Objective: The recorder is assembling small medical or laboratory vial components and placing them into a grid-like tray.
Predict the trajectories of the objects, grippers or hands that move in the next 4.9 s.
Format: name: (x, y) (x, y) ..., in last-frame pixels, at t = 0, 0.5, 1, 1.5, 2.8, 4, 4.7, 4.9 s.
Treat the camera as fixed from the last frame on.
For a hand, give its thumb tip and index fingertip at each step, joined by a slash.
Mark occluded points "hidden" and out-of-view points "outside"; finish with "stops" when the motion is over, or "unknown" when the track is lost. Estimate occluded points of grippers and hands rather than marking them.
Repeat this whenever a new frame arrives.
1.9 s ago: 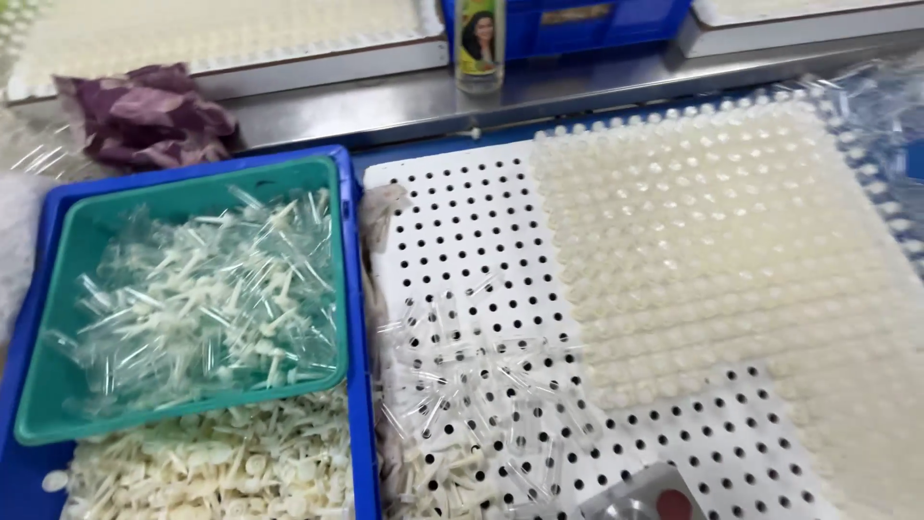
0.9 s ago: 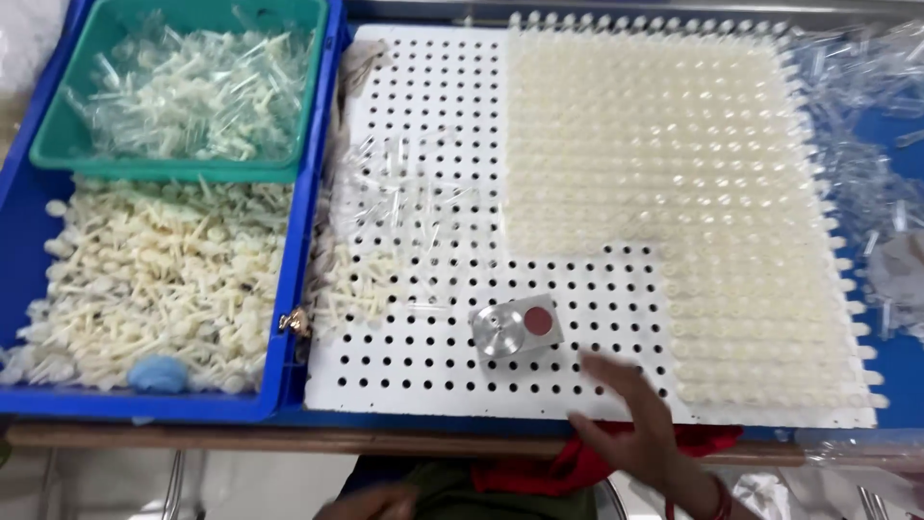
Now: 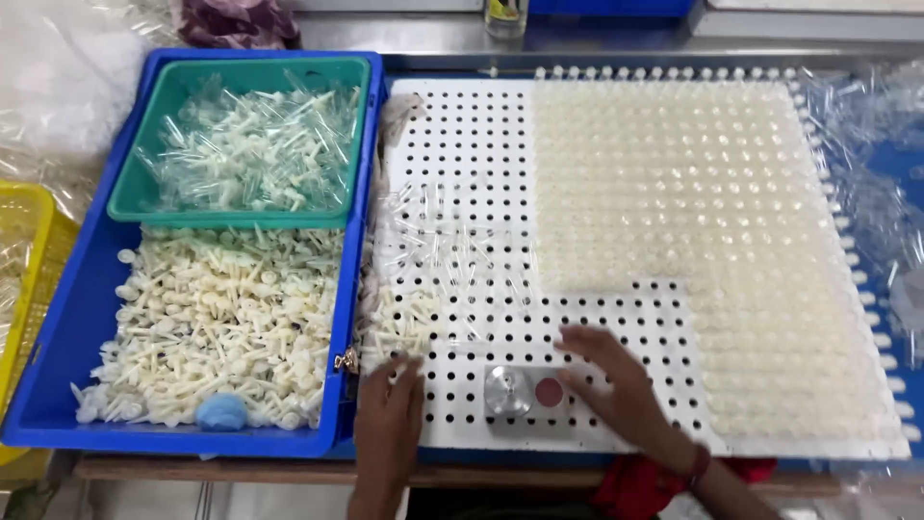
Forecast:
clear tube: hidden (516, 228) (605, 392) (582, 400) (663, 327) hidden hidden hidden
white plastic stem cap: hidden hidden (440, 371) (511, 435) (647, 321) hidden hidden hidden
clear tube: hidden hidden hidden hidden hidden (557, 291) (596, 399) (595, 416)
white plastic stem cap: hidden hidden hidden hidden hidden (466, 384) (515, 433) (547, 427)
left hand: (421, 382)/(416, 360) (429, 363)/(434, 331) (452, 400)/(449, 383) (510, 452)/(506, 437) (494, 387)/(500, 366) (460, 405)/(461, 387) (509, 454)/(513, 437) (545, 445)/(544, 421)
right hand: (559, 387)/(555, 345) (532, 247)/(517, 226) (615, 394)/(610, 375) (586, 408)/(576, 385) (656, 336)/(660, 319) (558, 313)/(552, 273) (601, 417)/(596, 392) (612, 424)/(603, 400)

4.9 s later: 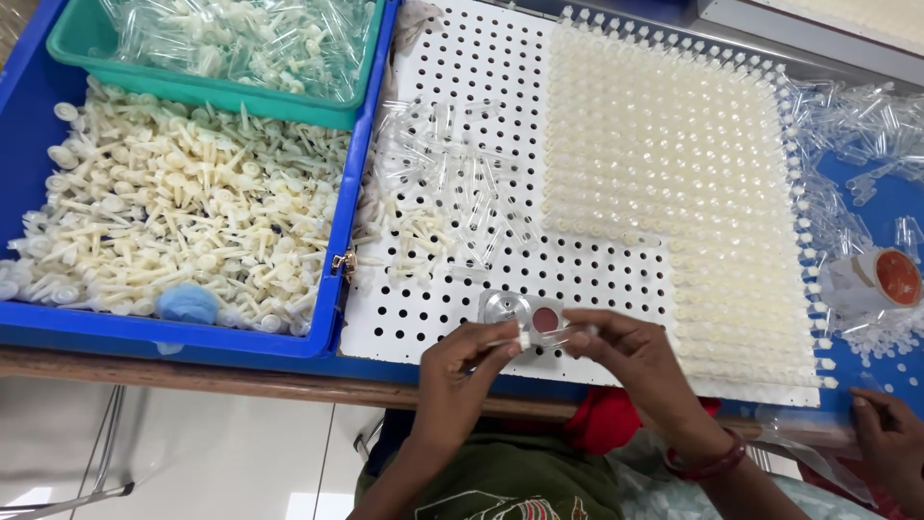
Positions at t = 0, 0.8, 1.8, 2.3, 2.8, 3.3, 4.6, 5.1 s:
clear tube: (559, 337) (670, 251) hidden hidden hidden hidden hidden hidden
white plastic stem cap: (518, 338) (656, 246) hidden hidden hidden hidden hidden hidden
clear tube: hidden hidden (585, 301) (565, 322) (563, 347) (675, 243) hidden hidden
white plastic stem cap: hidden hidden hidden (502, 341) (542, 347) (661, 239) hidden hidden
white plastic stem cap: hidden hidden hidden hidden hidden hidden (445, 321) (526, 338)
left hand: (514, 354)/(516, 332) (432, 285)/(423, 248) (437, 344)/(442, 327) (493, 356)/(500, 343) (537, 359)/(546, 344) (415, 292)/(410, 259) (437, 344)/(443, 323) (518, 346)/(523, 324)
right hand: (574, 343)/(567, 324) (662, 260)/(673, 250) (580, 311)/(581, 280) (572, 340)/(569, 313) (582, 355)/(577, 336) (680, 245)/(685, 240) (570, 344)/(556, 312) (573, 344)/(564, 325)

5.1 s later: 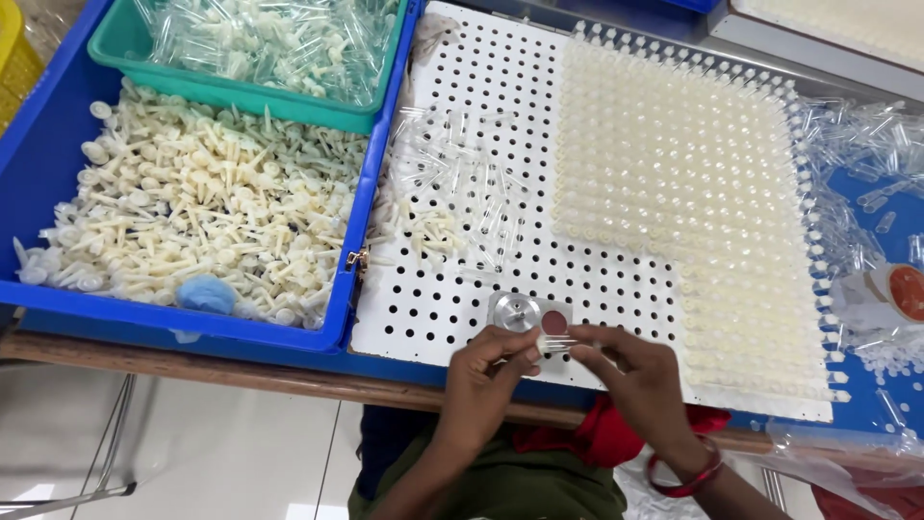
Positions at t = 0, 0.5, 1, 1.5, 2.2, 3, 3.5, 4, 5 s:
clear tube: (560, 344) (589, 251) hidden hidden hidden hidden hidden hidden hidden
white plastic stem cap: (539, 344) (578, 249) hidden hidden hidden hidden hidden hidden hidden
clear tube: hidden hidden (521, 233) (574, 328) (587, 345) (581, 323) (606, 339) (570, 339) hidden
white plastic stem cap: hidden hidden hidden hidden (430, 270) (483, 336) (539, 351) (551, 340) hidden
left hand: (531, 351)/(536, 330) (453, 294)/(462, 257) (427, 281)/(441, 242) (436, 273)/(440, 248) (436, 273)/(434, 246) (478, 349)/(475, 328) (534, 362)/(537, 341) (537, 355)/(550, 337) (459, 275)/(447, 253)
right hand: (582, 353)/(574, 335) (584, 266)/(586, 252) (544, 252)/(527, 238) (605, 320)/(600, 313) (583, 373)/(608, 317) (579, 334)/(582, 313) (607, 347)/(604, 332) (578, 342)/(569, 328) (523, 179)/(524, 172)

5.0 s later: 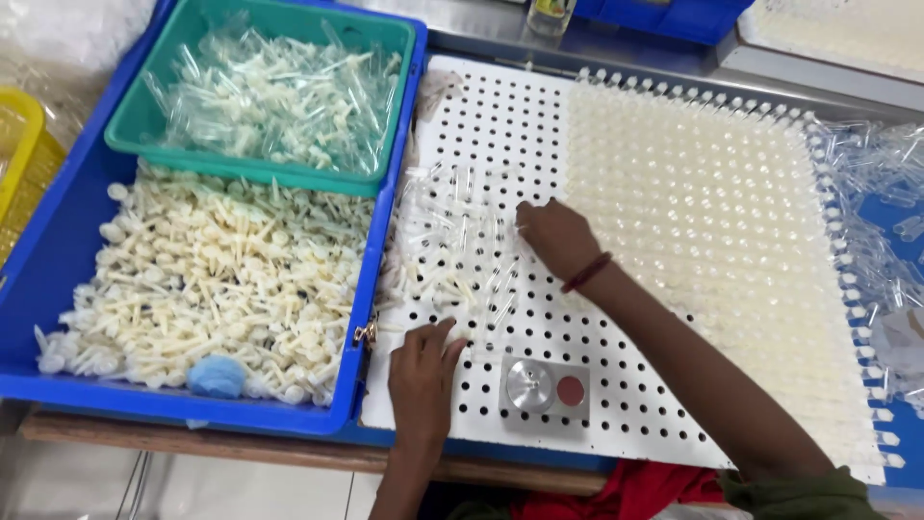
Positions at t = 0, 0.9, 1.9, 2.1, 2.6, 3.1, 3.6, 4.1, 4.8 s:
clear tube: (517, 225) (584, 400) (630, 319) (621, 306) hidden hidden hidden hidden hidden
white plastic stem cap: hidden (497, 423) (616, 318) (610, 307) hidden hidden hidden hidden hidden
clear tube: hidden hidden hidden hidden (526, 243) (584, 386) (597, 400) (584, 379) hidden
white plastic stem cap: hidden hidden hidden hidden (462, 337) (499, 371) (543, 411) (564, 385) hidden
left hand: (458, 341)/(445, 319) (487, 438)/(490, 422) (440, 362)/(454, 318) (450, 347)/(457, 314) (454, 350)/(456, 334) (431, 441)/(444, 419) (535, 427)/(538, 402) (547, 399)/(553, 380) (441, 332)/(452, 297)
right hand: (522, 231)/(523, 223) (588, 420)/(586, 393) (632, 327)/(635, 315) (623, 311)/(629, 301) (536, 256)/(540, 247) (590, 400)/(586, 373) (608, 414)/(599, 383) (610, 372)/(603, 373) (536, 275)/(529, 264)

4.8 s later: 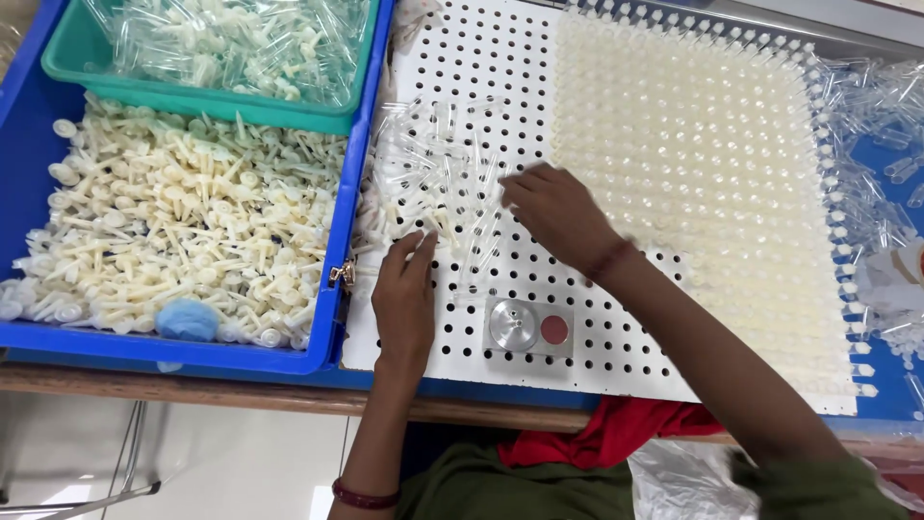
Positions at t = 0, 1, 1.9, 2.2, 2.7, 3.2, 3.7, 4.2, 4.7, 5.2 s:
clear tube: (504, 195) (580, 333) (639, 235) hidden hidden hidden hidden hidden hidden hidden
white plastic stem cap: (427, 231) (506, 343) (621, 233) hidden hidden hidden hidden hidden hidden hidden
clear tube: hidden hidden hidden hidden (562, 246) (580, 321) (544, 330) (546, 350) (652, 258) hidden
white plastic stem cap: hidden hidden hidden (449, 238) (435, 281) (419, 331) (442, 369) (516, 352) (637, 256) hidden
left hand: (421, 271)/(430, 234) (503, 357)/(505, 334) (441, 250)/(450, 215) (452, 254)/(452, 235) (408, 303)/(410, 282) (402, 377)/(417, 341) (436, 399)/(446, 373) (502, 359)/(507, 340) (441, 289)/(447, 252) (399, 262)/(395, 220)
right hand: (518, 210)/(510, 199) (581, 345)/(577, 316) (642, 249)/(650, 238) (559, 229)/(569, 215) (568, 271)/(559, 231) (577, 343)/(579, 312) (551, 342)/(540, 313) (557, 360)/(555, 335) (643, 267)/(650, 254) (617, 255)/(635, 232)

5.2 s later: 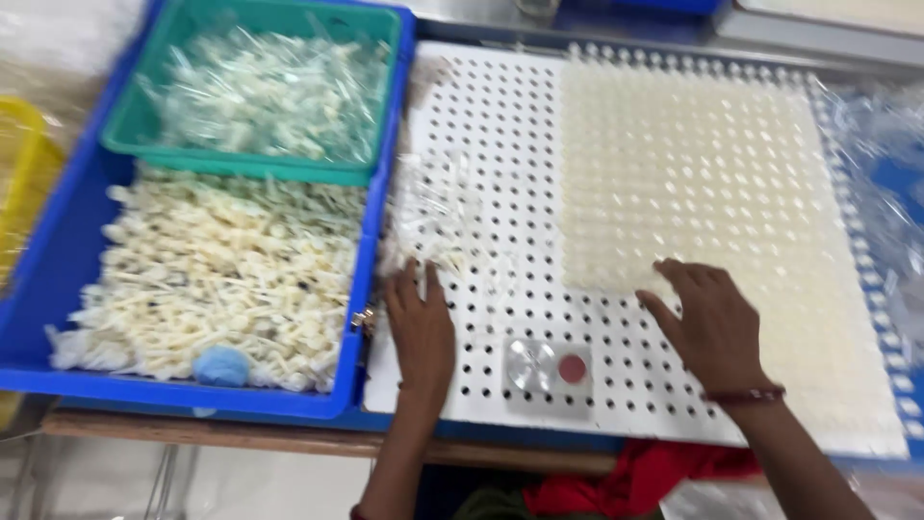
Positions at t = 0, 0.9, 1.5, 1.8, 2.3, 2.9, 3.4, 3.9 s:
clear tube: hidden (637, 332) (589, 357) (582, 354) (584, 353) (580, 357) (575, 370) (582, 386)
white plastic stem cap: hidden hidden (464, 350) (508, 445) (515, 445) (523, 445) (542, 379) (563, 391)
left hand: (431, 304)/(428, 264) (448, 283)/(431, 278) (458, 380)/(463, 353) (480, 414)/(483, 382) (536, 469)/(548, 437) (521, 448)/(525, 433) (529, 391)/(531, 371) (555, 406)/(562, 393)
right hand: (641, 296)/(659, 273) (624, 335)/(625, 313) (597, 369)/(591, 342) (594, 370)/(587, 342) (594, 356)/(597, 342) (585, 373)/(580, 344) (595, 379)/(588, 359) (594, 395)/(586, 375)

